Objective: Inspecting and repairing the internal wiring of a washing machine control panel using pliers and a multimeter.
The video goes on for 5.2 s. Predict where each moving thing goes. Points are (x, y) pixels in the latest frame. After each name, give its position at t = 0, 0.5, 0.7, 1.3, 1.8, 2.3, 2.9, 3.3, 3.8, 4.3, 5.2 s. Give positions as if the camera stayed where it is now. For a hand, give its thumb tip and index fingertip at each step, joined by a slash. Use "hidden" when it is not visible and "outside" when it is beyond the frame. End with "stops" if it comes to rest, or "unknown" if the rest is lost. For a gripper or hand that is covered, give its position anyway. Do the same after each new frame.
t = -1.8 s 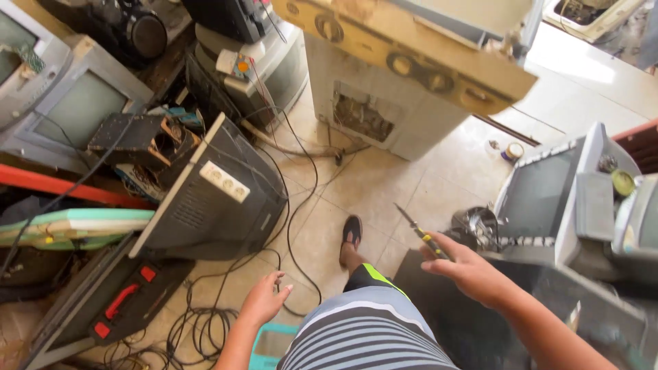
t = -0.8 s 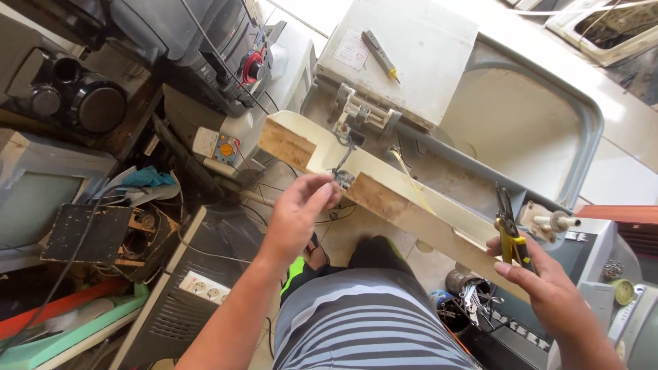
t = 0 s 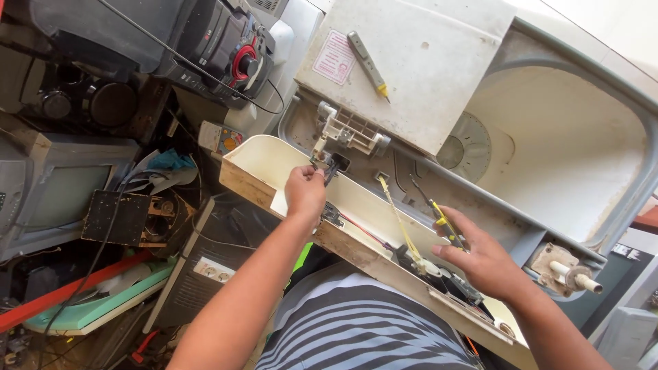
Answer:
yellow-handled wire stripper pliers: (437, 211) (361, 176) (354, 171) (342, 170) (336, 168) (335, 165) (334, 166) (334, 165) (418, 151) (420, 77) (424, 77)
short thin yellow wire: (314, 169) (323, 172) (318, 172) (317, 172) (315, 174) (322, 170) (320, 171) (318, 169) (322, 164) (323, 162) (327, 176)
left hand: (320, 173)/(315, 174) (324, 171)/(323, 173) (321, 174)/(322, 176) (322, 174)/(325, 176) (321, 177)/(325, 177) (321, 176)/(324, 176) (319, 176)/(324, 174) (318, 174)/(321, 173) (328, 170)/(328, 170) (327, 160)/(323, 162) (325, 170)/(310, 166)
right hand: (435, 249)/(438, 207) (365, 196)/(369, 168) (361, 190)/(366, 163) (339, 187)/(350, 163) (330, 185)/(345, 159) (331, 175)/(344, 158) (327, 181)/(343, 164) (327, 182)/(343, 173) (414, 182)/(426, 144) (413, 96)/(445, 55) (329, 182)/(328, 179)

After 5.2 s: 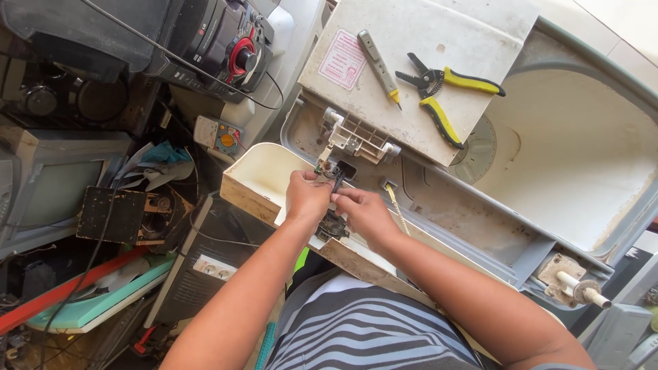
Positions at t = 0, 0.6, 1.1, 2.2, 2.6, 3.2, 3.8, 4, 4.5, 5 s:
short thin yellow wire: (331, 189) (333, 187) (337, 191) (340, 194) (336, 189) (343, 186) (344, 188) (341, 192) (338, 185) (345, 181)
right hand: (334, 198)/(332, 192) (329, 197)/(335, 196) (335, 197)/(339, 196) (337, 203)/(342, 204) (336, 195)/(345, 181) (350, 176)/(350, 184) (351, 183)/(355, 183) (342, 202)/(345, 190) (340, 186)/(343, 183) (356, 183)/(367, 181)

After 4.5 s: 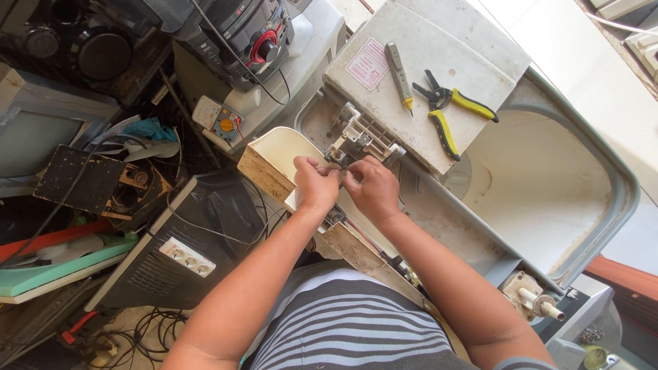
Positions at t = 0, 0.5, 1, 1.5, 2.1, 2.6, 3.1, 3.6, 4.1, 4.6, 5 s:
short thin yellow wire: (342, 173) (348, 171) (342, 170) (340, 171) (359, 165) (364, 162) (362, 165) (362, 163) (364, 176) (359, 171) (358, 173)
left hand: (335, 174)/(317, 166) (335, 174)/(318, 169) (340, 169)/(321, 167) (337, 176)/(325, 163) (360, 172)/(360, 169) (351, 167)/(358, 166) (360, 172)/(357, 171) (360, 175)/(359, 174) (362, 182)/(363, 177) (361, 175)/(364, 172) (356, 181)/(376, 170)
right hand: (345, 173)/(347, 172) (358, 175)/(368, 175) (345, 182)/(343, 174) (348, 166)/(358, 150) (364, 162)/(367, 163) (372, 162)/(366, 162) (369, 161)/(364, 163) (367, 161)/(363, 164) (369, 185)/(370, 178) (361, 174)/(365, 168) (359, 178)/(366, 169)

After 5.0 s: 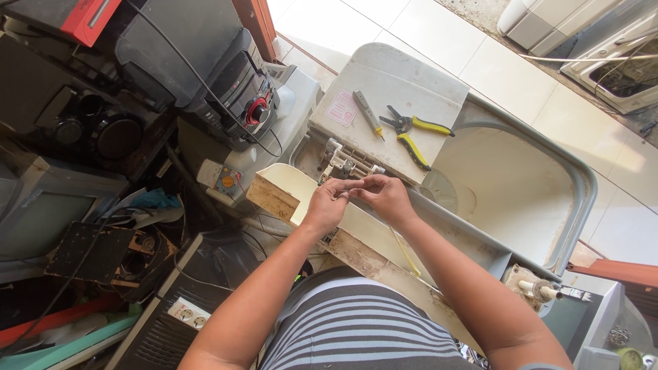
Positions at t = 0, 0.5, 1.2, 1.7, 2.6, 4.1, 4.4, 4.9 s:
yellow-handled wire stripper pliers: (407, 127) (407, 127) (407, 127) (407, 127) (407, 127) (362, 199) stops
left hand: (348, 196)/(362, 183) (349, 194)/(346, 190) (344, 188)/(344, 190) (339, 188)/(340, 189) (343, 194)/(341, 192) (349, 188)/(349, 188) stops
right hand: (349, 193)/(354, 186) (352, 184)/(348, 184) (352, 185)/(349, 191) (350, 185)/(348, 188) (408, 160)/(426, 145) (377, 222)/(373, 190) (382, 222)/(369, 187) (377, 220)/(361, 181)

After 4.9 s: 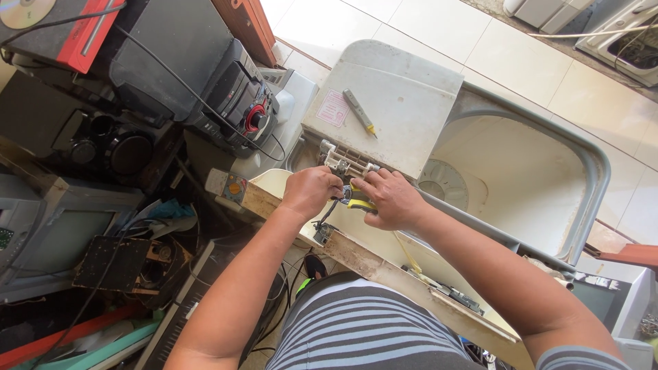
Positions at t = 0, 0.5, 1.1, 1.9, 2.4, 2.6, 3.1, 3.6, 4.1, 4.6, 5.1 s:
yellow-handled wire stripper pliers: (354, 196) (367, 193) (368, 190) (364, 166) (370, 172) (367, 183) (363, 202) stops
left hand: (340, 190)/(340, 190) (296, 158)/(287, 147) (195, 239)/(184, 231) (346, 196)/(348, 181) (346, 193)/(348, 193) (340, 184)/(347, 186) (341, 183)/(346, 184) (342, 184)/(347, 184) stops
right hand: (371, 216)/(353, 178) (382, 218)/(370, 179) (367, 208)/(363, 192) (351, 185)/(352, 172) (353, 189)/(354, 181) (360, 187)/(358, 194) (355, 206)/(357, 217) (359, 208)/(361, 220) (357, 206)/(360, 222) (359, 213)/(366, 225) (360, 212)/(367, 225)

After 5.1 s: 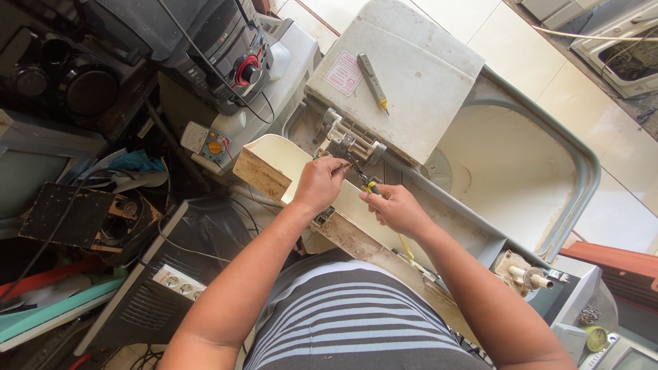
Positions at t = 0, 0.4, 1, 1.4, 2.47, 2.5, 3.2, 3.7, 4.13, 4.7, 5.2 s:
yellow-handled wire stripper pliers: (369, 184) (370, 183) (376, 181) (382, 179) (379, 179) (378, 179) (373, 178) (375, 177) (376, 178) (371, 180) (371, 182)
short thin yellow wire: (347, 165) (347, 168) (346, 166) (339, 159) (337, 158) (338, 157) (345, 153) (347, 150) (353, 158) (349, 163) (348, 164)
left hand: (348, 167)/(352, 168) (363, 173)/(352, 180) (362, 172)/(343, 182) (352, 180)/(342, 144) (342, 174)/(329, 149) (343, 171)/(331, 149) (349, 158)/(340, 155) (352, 160)/(343, 158) (352, 167)/(358, 162) (351, 167)/(352, 169) (351, 167)/(349, 175)
right hand: (364, 196)/(369, 210) (363, 194)/(369, 207) (368, 191)/(370, 205) (375, 192)/(383, 208) (377, 190)/(377, 206) (376, 189)/(377, 205) (369, 185)/(368, 201) (370, 183)/(367, 200) (372, 185)/(370, 199) (367, 191)/(369, 202) (371, 195)/(370, 181)

